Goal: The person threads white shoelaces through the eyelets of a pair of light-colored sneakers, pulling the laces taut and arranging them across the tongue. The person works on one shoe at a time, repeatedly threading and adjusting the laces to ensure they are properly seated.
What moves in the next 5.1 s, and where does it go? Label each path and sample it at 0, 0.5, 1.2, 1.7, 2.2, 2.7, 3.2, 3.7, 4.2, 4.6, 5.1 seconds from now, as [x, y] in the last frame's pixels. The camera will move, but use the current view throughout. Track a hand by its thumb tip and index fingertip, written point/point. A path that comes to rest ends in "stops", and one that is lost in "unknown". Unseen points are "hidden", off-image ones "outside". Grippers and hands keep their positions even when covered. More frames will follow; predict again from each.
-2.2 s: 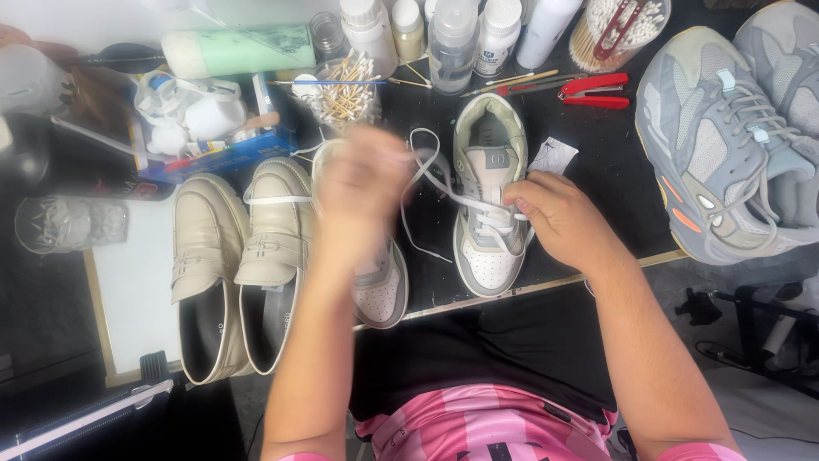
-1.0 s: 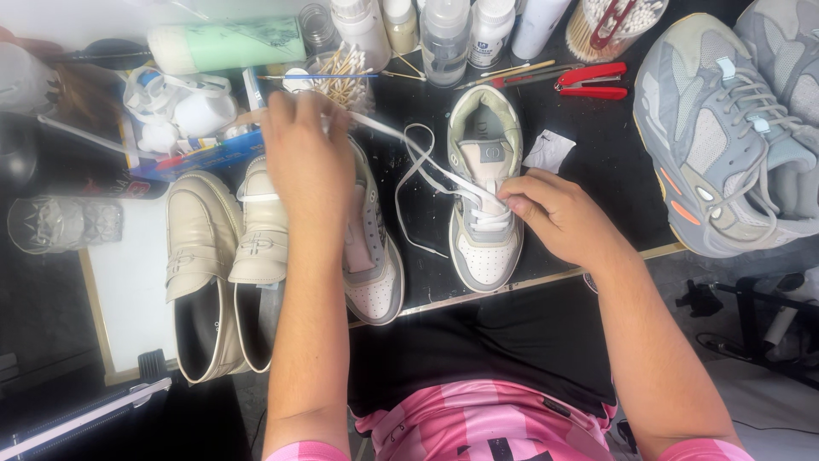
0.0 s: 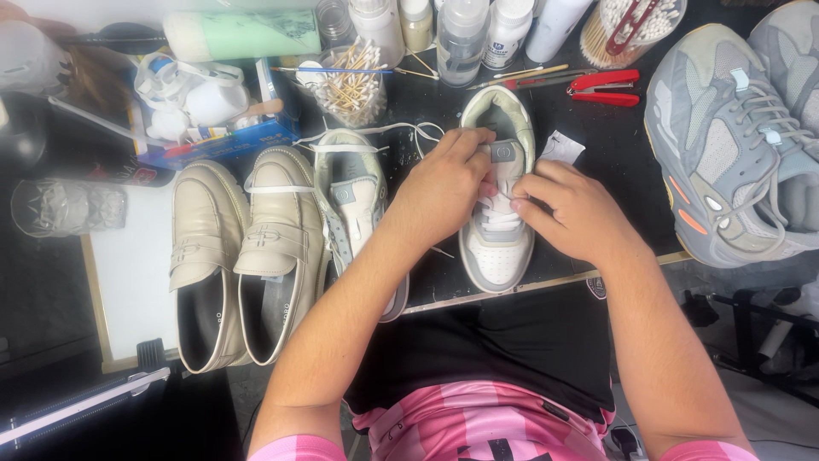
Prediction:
white shoelace: [498, 210] [503, 208] [498, 208] [501, 208] [500, 207] [501, 213] [503, 219] [484, 200] [502, 208] [489, 213] [479, 220]
left hand: [490, 191]/[482, 173] [499, 183]/[488, 168] [500, 181]/[492, 167] [497, 186]/[483, 177] [497, 178]/[483, 168] [499, 205]/[473, 188] [501, 206]/[487, 202] [460, 161]/[437, 173] [353, 207]/[344, 183] [294, 227]/[320, 257] [397, 246]/[413, 229]
right hand: [515, 207]/[518, 197] [521, 225]/[525, 213] [513, 217]/[512, 210] [527, 204]/[520, 201] [522, 217]/[516, 210] [524, 227]/[539, 207] [505, 231]/[509, 214] [500, 210]/[509, 204] [741, 137]/[751, 116] [540, 210]/[539, 189] [485, 251]/[489, 207]

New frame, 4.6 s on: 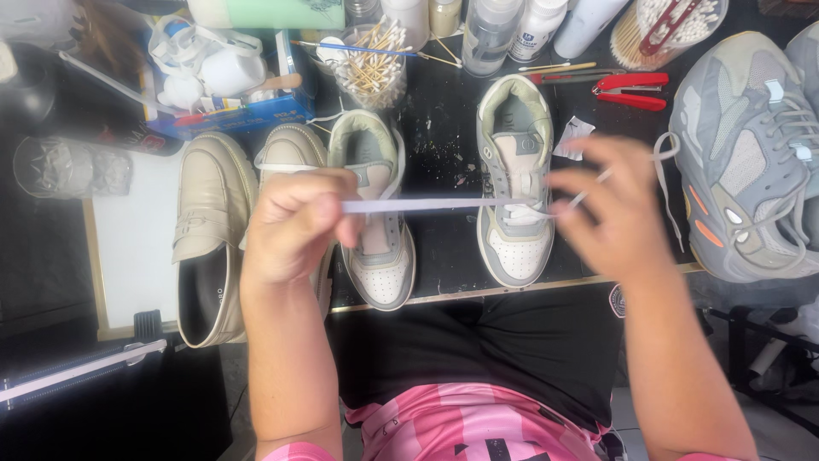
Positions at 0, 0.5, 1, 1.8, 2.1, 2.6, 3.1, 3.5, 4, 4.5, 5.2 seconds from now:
white shoelace: [512, 205] [504, 211] [526, 227] [502, 228] [496, 234] [506, 227] [514, 223] [526, 208] [558, 196] [549, 203] [553, 197]
left hand: [318, 203]/[339, 237] [417, 231]/[436, 215] [441, 178]/[442, 159] [495, 206]/[497, 192] [500, 203]/[501, 192] [502, 201]/[499, 196] [526, 247]/[494, 217] [503, 209]/[497, 190] [505, 198]/[515, 188] [496, 214]/[492, 196] [497, 206]/[497, 190]
right hand: [560, 207]/[561, 185] [503, 244]/[512, 199] [641, 272]/[636, 261] [515, 203]/[520, 192] [512, 209]/[513, 201] [520, 202]/[517, 190] [523, 197]/[524, 187] [603, 144]/[607, 138] [772, 154]/[773, 147] [594, 193]/[603, 174] [623, 195]/[630, 191]

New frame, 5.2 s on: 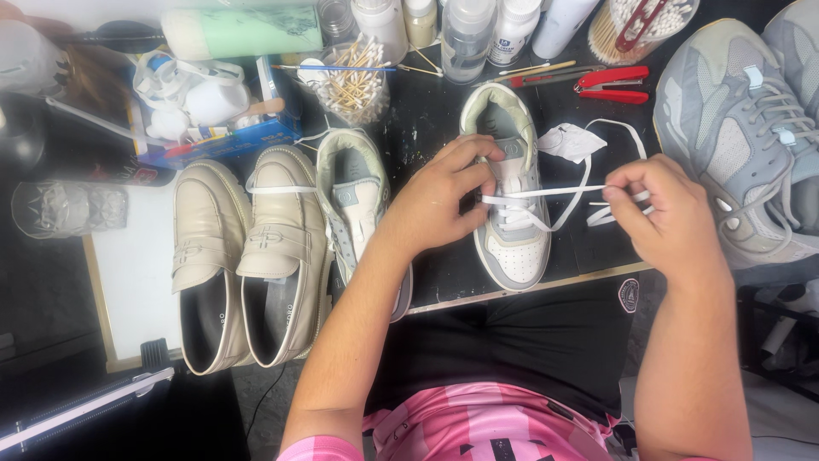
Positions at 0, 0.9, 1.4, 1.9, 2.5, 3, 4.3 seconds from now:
white shoelace: [540, 199] [540, 205] [527, 191] [514, 187] [513, 201] [504, 200] [525, 202]
left hand: [484, 212]/[482, 196] [505, 151]/[506, 120] [491, 154]/[497, 133] [425, 166]/[435, 161] [468, 204]/[472, 179] [548, 277]/[546, 256] [507, 181]/[506, 166]
right hand: [610, 191]/[617, 187] [560, 200]/[567, 155] [558, 166]/[563, 163] [629, 165]/[634, 154] [644, 200]/[653, 206] [598, 205]/[598, 213] [539, 184]/[540, 181]

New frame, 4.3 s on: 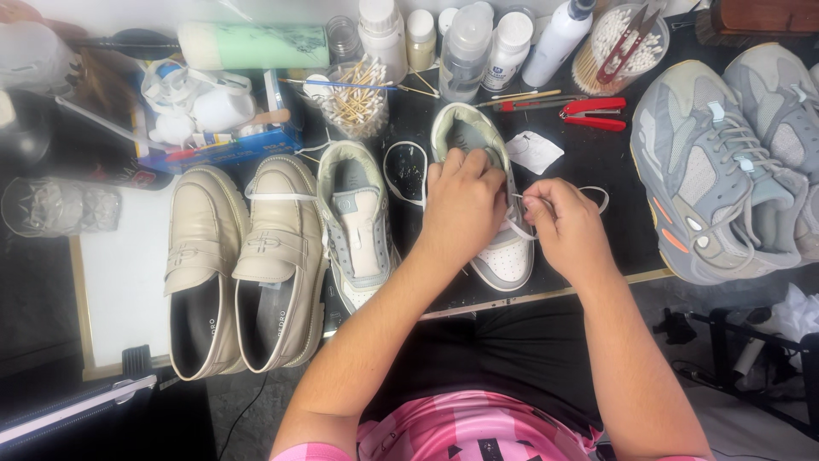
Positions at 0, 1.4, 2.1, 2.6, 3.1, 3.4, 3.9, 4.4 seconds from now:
white and grey sneaker: [488, 196] [453, 185] [489, 207] stops
white shoelace: [516, 218] [469, 207] [447, 190] [448, 201] [497, 216] [501, 220] [495, 222] [491, 226]
left hand: [500, 197]/[499, 183] [453, 183]/[454, 183] [180, 119]/[194, 124] [358, 149]/[346, 131] [492, 206]/[491, 193] [498, 197]/[493, 188] [494, 190]/[493, 177] [495, 193]/[489, 179]
right hand: [529, 201]/[530, 198] [488, 196]/[476, 174] [514, 192]/[505, 189] [506, 187]/[493, 181] [520, 217]/[515, 208] [524, 204]/[525, 199] [501, 231]/[502, 216] [499, 228]/[507, 221]

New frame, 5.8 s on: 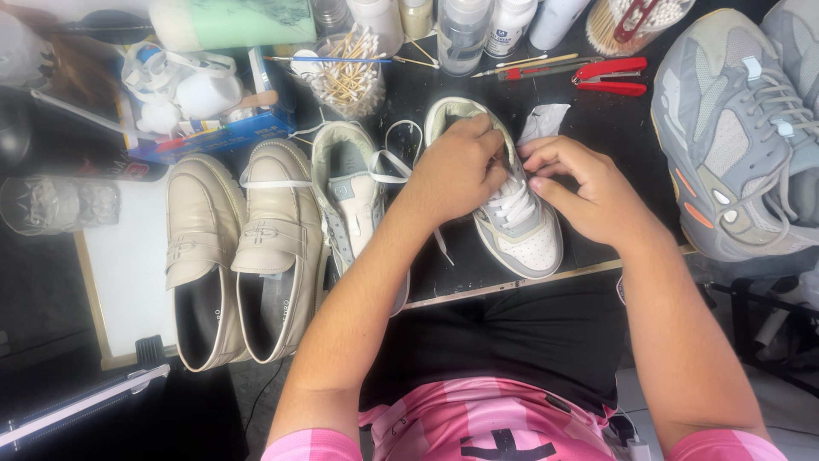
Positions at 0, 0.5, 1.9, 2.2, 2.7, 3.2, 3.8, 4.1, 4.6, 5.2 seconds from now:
white shoelace: [508, 202] [509, 199] [482, 207] [491, 195] [512, 192] [517, 197] [496, 201] [495, 202] [492, 204] [488, 205]
left hand: [500, 169]/[494, 157] [503, 163]/[495, 144] [495, 166]/[462, 153] [475, 144]/[457, 153] [513, 227]/[526, 216] [505, 194]/[499, 165] [479, 167]/[488, 149] [496, 163]/[480, 146] [490, 164]/[478, 148] [486, 165]/[476, 151]
right hand: [534, 185]/[529, 167] [491, 234]/[535, 184] [505, 210]/[531, 176] [509, 211]/[525, 166] [562, 221]/[578, 188] [522, 208]/[519, 193] [518, 198]/[519, 187] [516, 204]/[518, 199] [509, 201]/[510, 195] [503, 199]/[503, 195]

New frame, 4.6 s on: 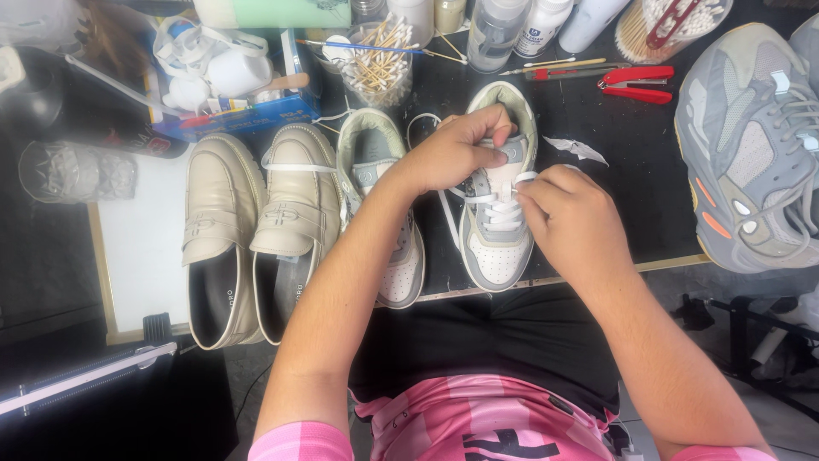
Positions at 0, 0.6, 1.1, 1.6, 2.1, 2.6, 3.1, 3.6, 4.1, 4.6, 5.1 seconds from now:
white shoelace: [503, 201] [500, 202] [484, 201] [491, 200] [503, 199] [436, 189] [446, 192] [489, 200] [488, 197] [488, 197] [495, 200]
left hand: [502, 161]/[491, 145] [498, 162]/[489, 147] [497, 162]/[486, 147] [498, 159]/[496, 145] [503, 202]/[508, 180] [137, 132]/[178, 129] [283, 145]/[211, 102] [475, 195]/[467, 189] [474, 190]/[478, 158] [483, 182]/[481, 175] [473, 179]/[480, 175]
right hand: [521, 199]/[522, 193] [514, 197]/[516, 192] [498, 199]/[496, 185] [503, 193]/[500, 184] [508, 194]/[513, 192] [525, 153]/[510, 155] [523, 178]/[515, 166] [518, 186]/[518, 177] [504, 162]/[510, 150] stops

